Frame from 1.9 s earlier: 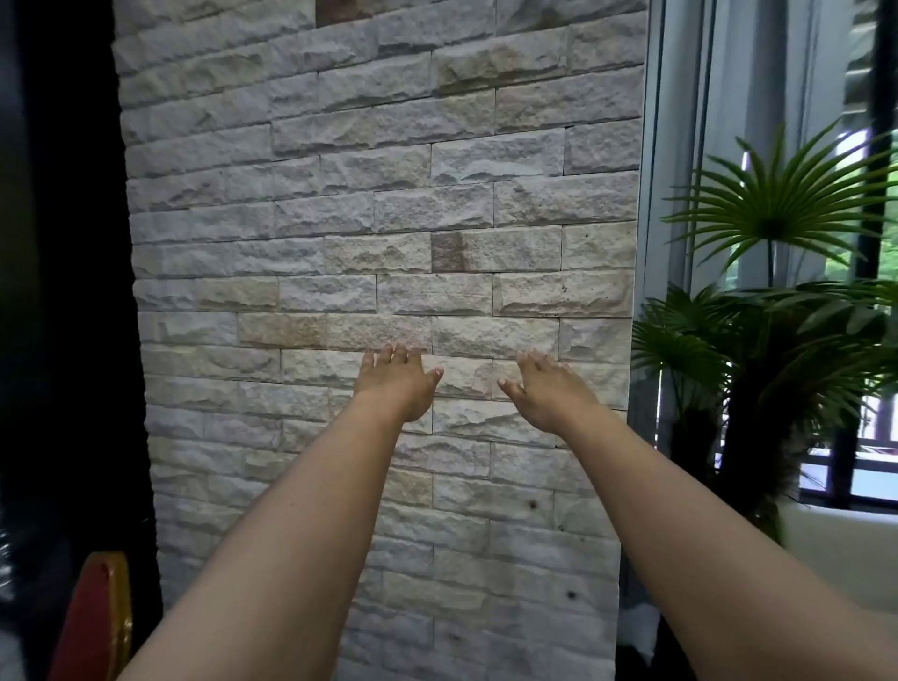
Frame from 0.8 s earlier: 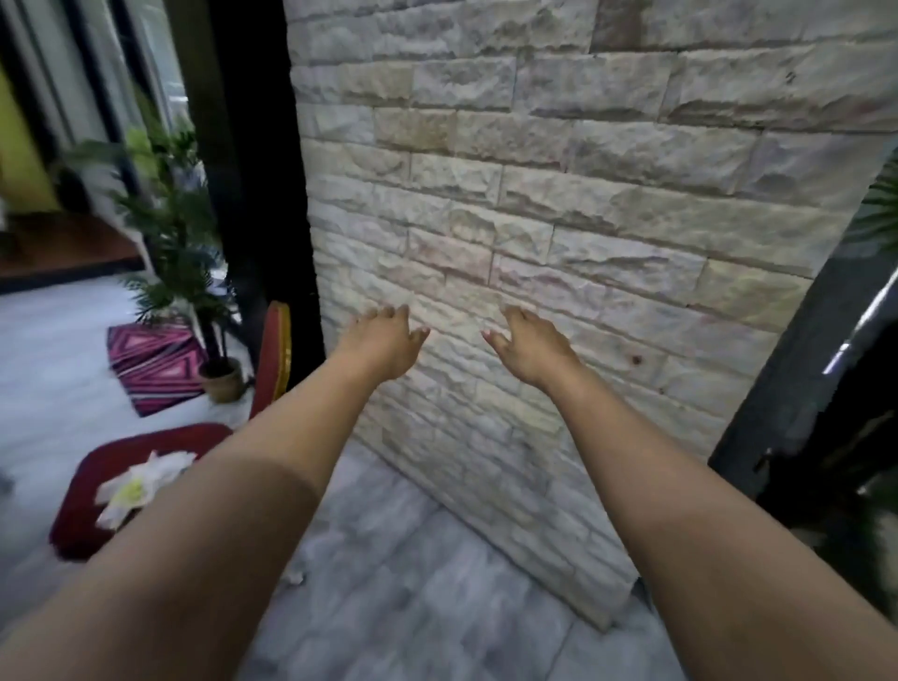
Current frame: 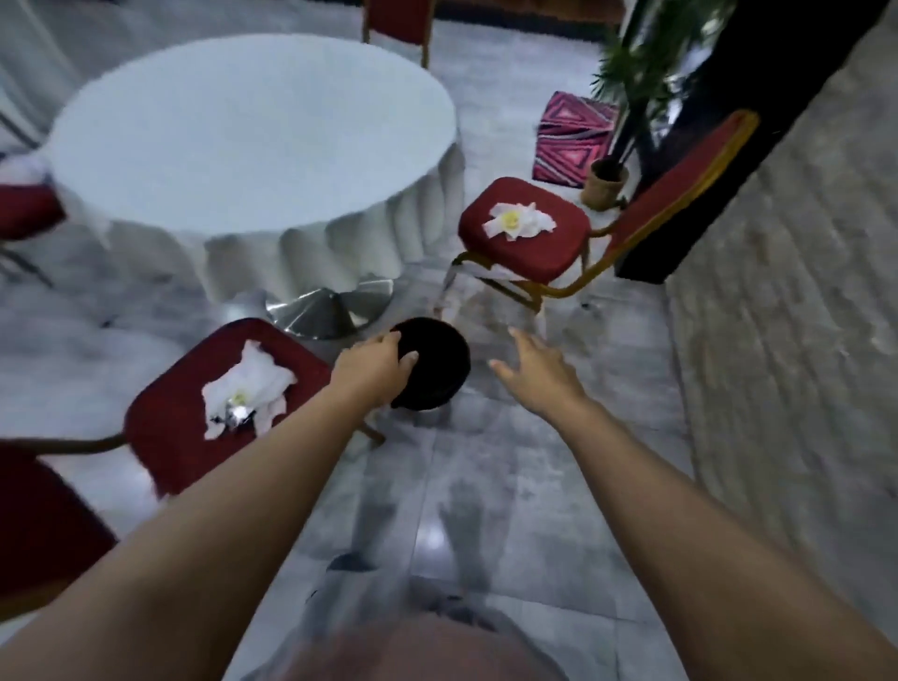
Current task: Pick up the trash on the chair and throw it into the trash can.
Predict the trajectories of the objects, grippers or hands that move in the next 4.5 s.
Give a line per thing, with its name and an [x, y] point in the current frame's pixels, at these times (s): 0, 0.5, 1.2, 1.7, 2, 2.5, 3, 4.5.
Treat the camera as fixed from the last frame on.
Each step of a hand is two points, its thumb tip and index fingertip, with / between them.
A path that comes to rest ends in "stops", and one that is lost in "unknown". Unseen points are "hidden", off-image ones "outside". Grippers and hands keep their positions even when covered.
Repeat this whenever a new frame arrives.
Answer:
crumpled white tissue with a dark wrapper and yellow scrap: [247, 393] [247, 393] [247, 393] [242, 403] [248, 410] [283, 390] [386, 369] [412, 377]
left hand: [406, 356]/[387, 344] [219, 429]/[196, 424] [208, 404]/[181, 422] [211, 394]/[202, 415] [231, 396]/[234, 415] [261, 378]/[261, 395] [376, 347]/[370, 358] [408, 323]/[389, 326]
right hand: [481, 359]/[502, 324] [288, 410]/[301, 375] [235, 381]/[260, 350] [228, 399]/[248, 381] [238, 409]/[248, 397] [264, 383]/[268, 374] [383, 353]/[385, 355] [446, 309]/[449, 293]

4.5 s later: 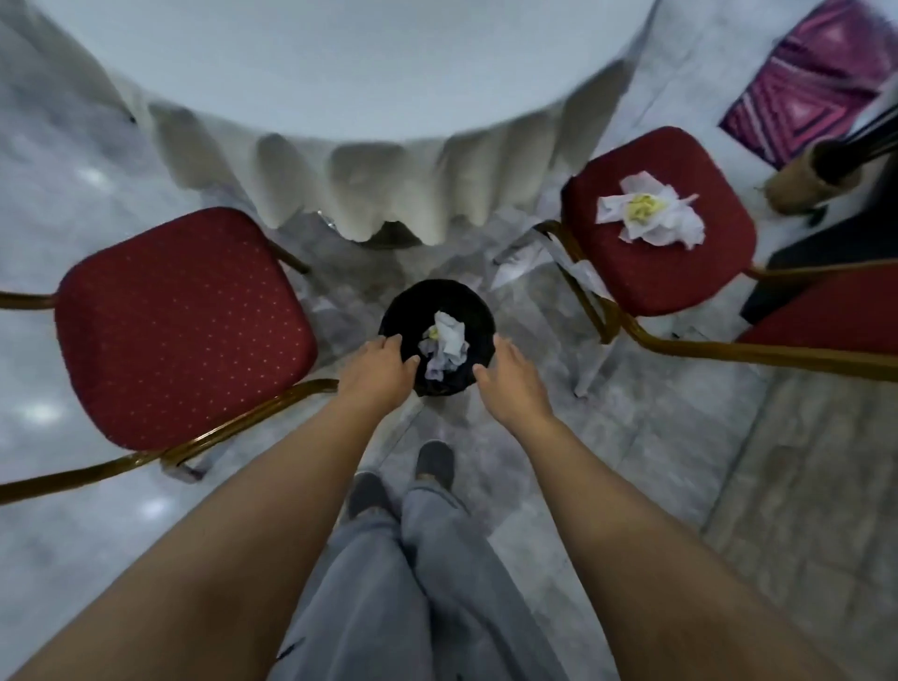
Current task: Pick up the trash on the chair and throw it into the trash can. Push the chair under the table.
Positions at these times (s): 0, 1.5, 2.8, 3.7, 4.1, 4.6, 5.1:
crumpled white tissue with yellow paper: [650, 212] [639, 217] [474, 328] [446, 344] [446, 344] hidden hidden
left hand: [415, 354]/[395, 334] [659, 201]/[621, 199] [474, 301]/[481, 314] [430, 326]/[417, 331] [428, 386]/[401, 379] [207, 629]/[155, 596] outside
right hand: [477, 361]/[499, 330] [674, 198]/[695, 199] [489, 306]/[493, 319] [472, 339]/[485, 327] [481, 377]/[485, 345] [336, 530]/[328, 457] outside

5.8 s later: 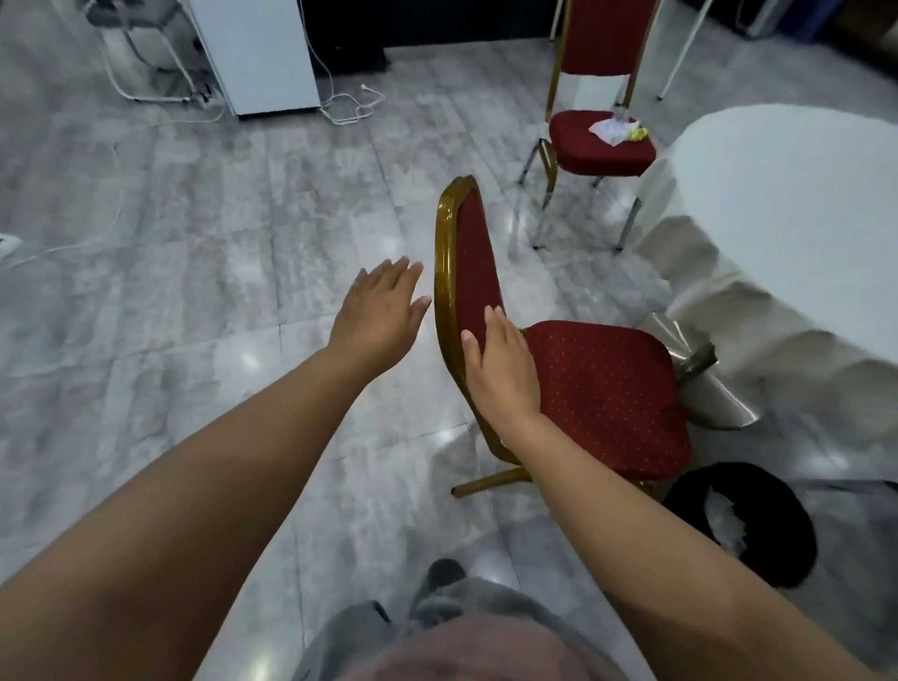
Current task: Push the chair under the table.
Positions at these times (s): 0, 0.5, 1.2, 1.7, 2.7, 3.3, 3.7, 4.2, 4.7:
red padded chair with gold frame: [561, 386] [561, 386] [557, 356] [562, 374] [546, 377] [592, 371] [622, 358] [638, 344] [643, 343]
left hand: [423, 291]/[413, 257] [405, 209]/[419, 183] [461, 177]/[482, 181] [449, 178]/[455, 196] [411, 219]/[443, 200] [501, 202]/[527, 183] [572, 178]/[591, 162] [612, 165]/[630, 151] [627, 166]/[641, 155]
right hand: [469, 330]/[491, 306] [422, 250]/[465, 242] [442, 224]/[488, 239] [447, 227]/[490, 251] [443, 271]/[492, 284] [543, 253]/[586, 263] [613, 222]/[652, 235] [652, 203]/[690, 218] [667, 202]/[697, 216]

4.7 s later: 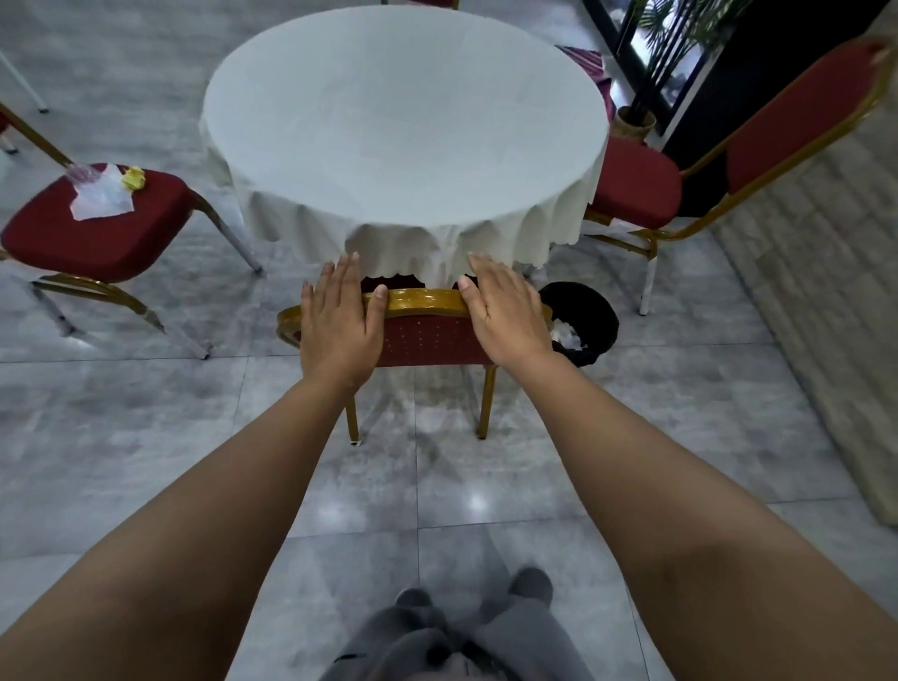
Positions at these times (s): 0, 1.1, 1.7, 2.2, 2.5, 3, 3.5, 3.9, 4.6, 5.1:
red padded chair with gold frame: [421, 323] [513, 293] stops
red padded chair with gold frame and white-wrapped legs: [659, 190] [659, 190] [659, 190] [659, 190] [663, 179] [651, 189] [639, 203] [621, 207] [570, 201] [561, 201]
left hand: [377, 286]/[350, 256] [766, 276]/[735, 261] [866, 148]/[842, 137] outside/[874, 76] outside/[878, 61] outside/[872, 59] outside/[873, 65] [881, 74]/[848, 62] [806, 68]/[774, 56] [799, 69]/[758, 70]
right hand: [465, 278]/[474, 254] [855, 312]/[863, 304] outside outside outside [875, 31]/[858, 31] [868, 33]/[850, 31] [850, 28]/[828, 28] [782, 19]/[759, 26] [777, 19]/[755, 27]

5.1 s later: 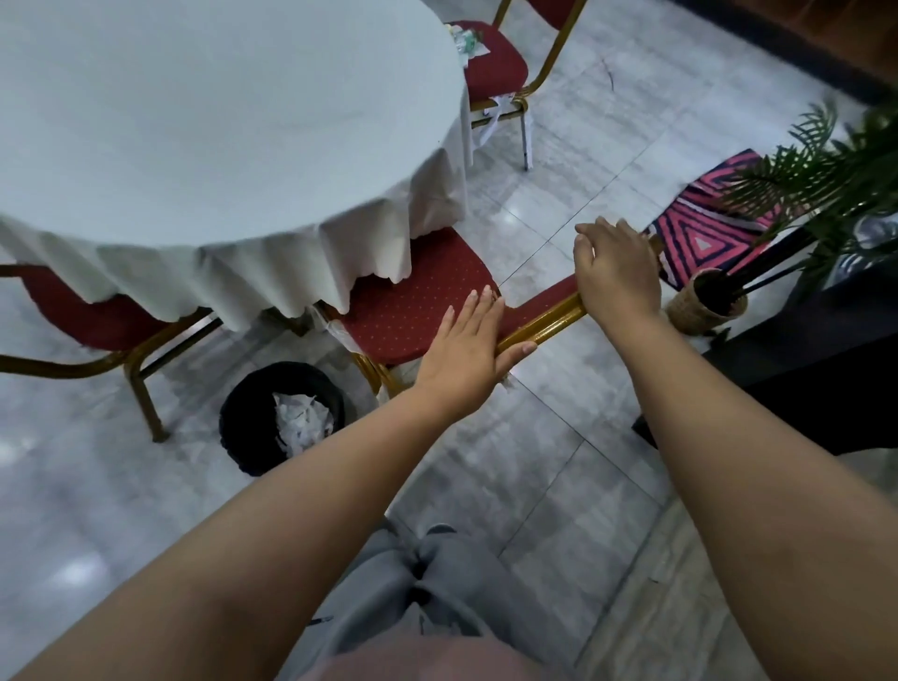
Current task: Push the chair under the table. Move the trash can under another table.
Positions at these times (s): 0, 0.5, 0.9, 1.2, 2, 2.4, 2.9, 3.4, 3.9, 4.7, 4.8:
round black lined trash can: [282, 417] [282, 417] [282, 417] [282, 417] [283, 420] [274, 425] [310, 529] [501, 550] [663, 466] [707, 248] [692, 223]
left hand: [528, 341]/[500, 295] [443, 394]/[412, 363] [251, 442]/[228, 430] [196, 453]/[176, 457] [235, 416]/[231, 440] [212, 408]/[202, 431] [251, 461]/[238, 486] [464, 459]/[435, 475] [632, 378]/[586, 400] [663, 187]/[628, 219] [649, 168]/[616, 204]
right hand: [584, 235]/[581, 230] [463, 311]/[484, 282] [323, 402]/[344, 391] [296, 432]/[312, 418] [323, 405]/[337, 395] [329, 419]/[349, 406] [401, 545]/[430, 533] [587, 600]/[602, 597] [754, 494]/[756, 490] [773, 252]/[776, 253] [756, 229]/[758, 229]

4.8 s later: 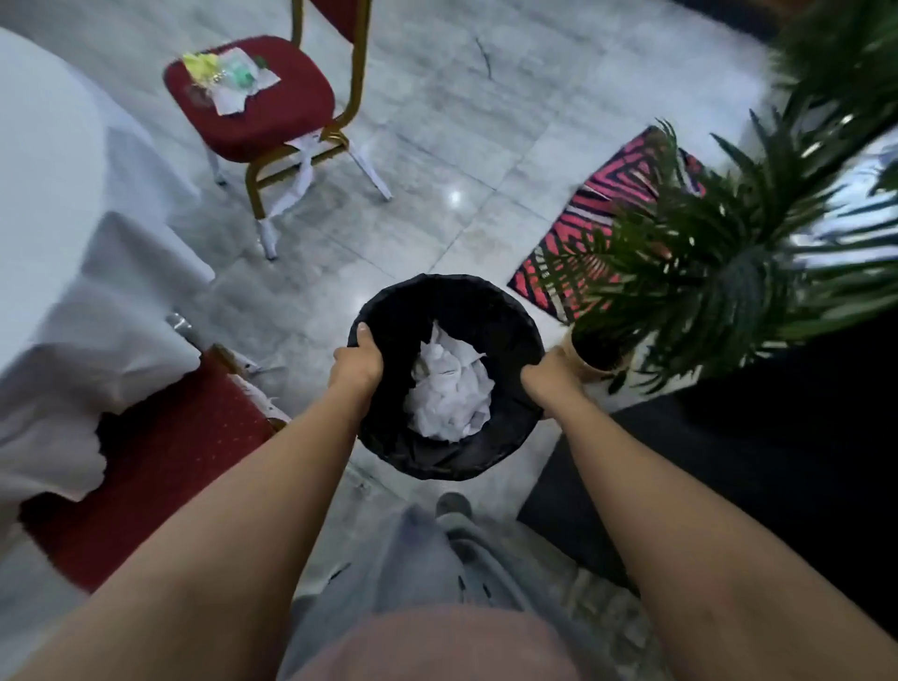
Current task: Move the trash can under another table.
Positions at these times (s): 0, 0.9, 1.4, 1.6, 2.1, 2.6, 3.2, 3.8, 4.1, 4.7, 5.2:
round black lined trash can: [446, 376] [412, 118] outside outside outside outside outside outside outside outside outside
left hand: [360, 320]/[348, 356] [350, 58]/[360, 109] outside/[429, 0] outside outside outside outside outside outside outside outside/[34, 56]
right hand: [533, 375]/[545, 365] [480, 120]/[487, 126] outside/[535, 6] outside outside outside outside outside outside outside outside

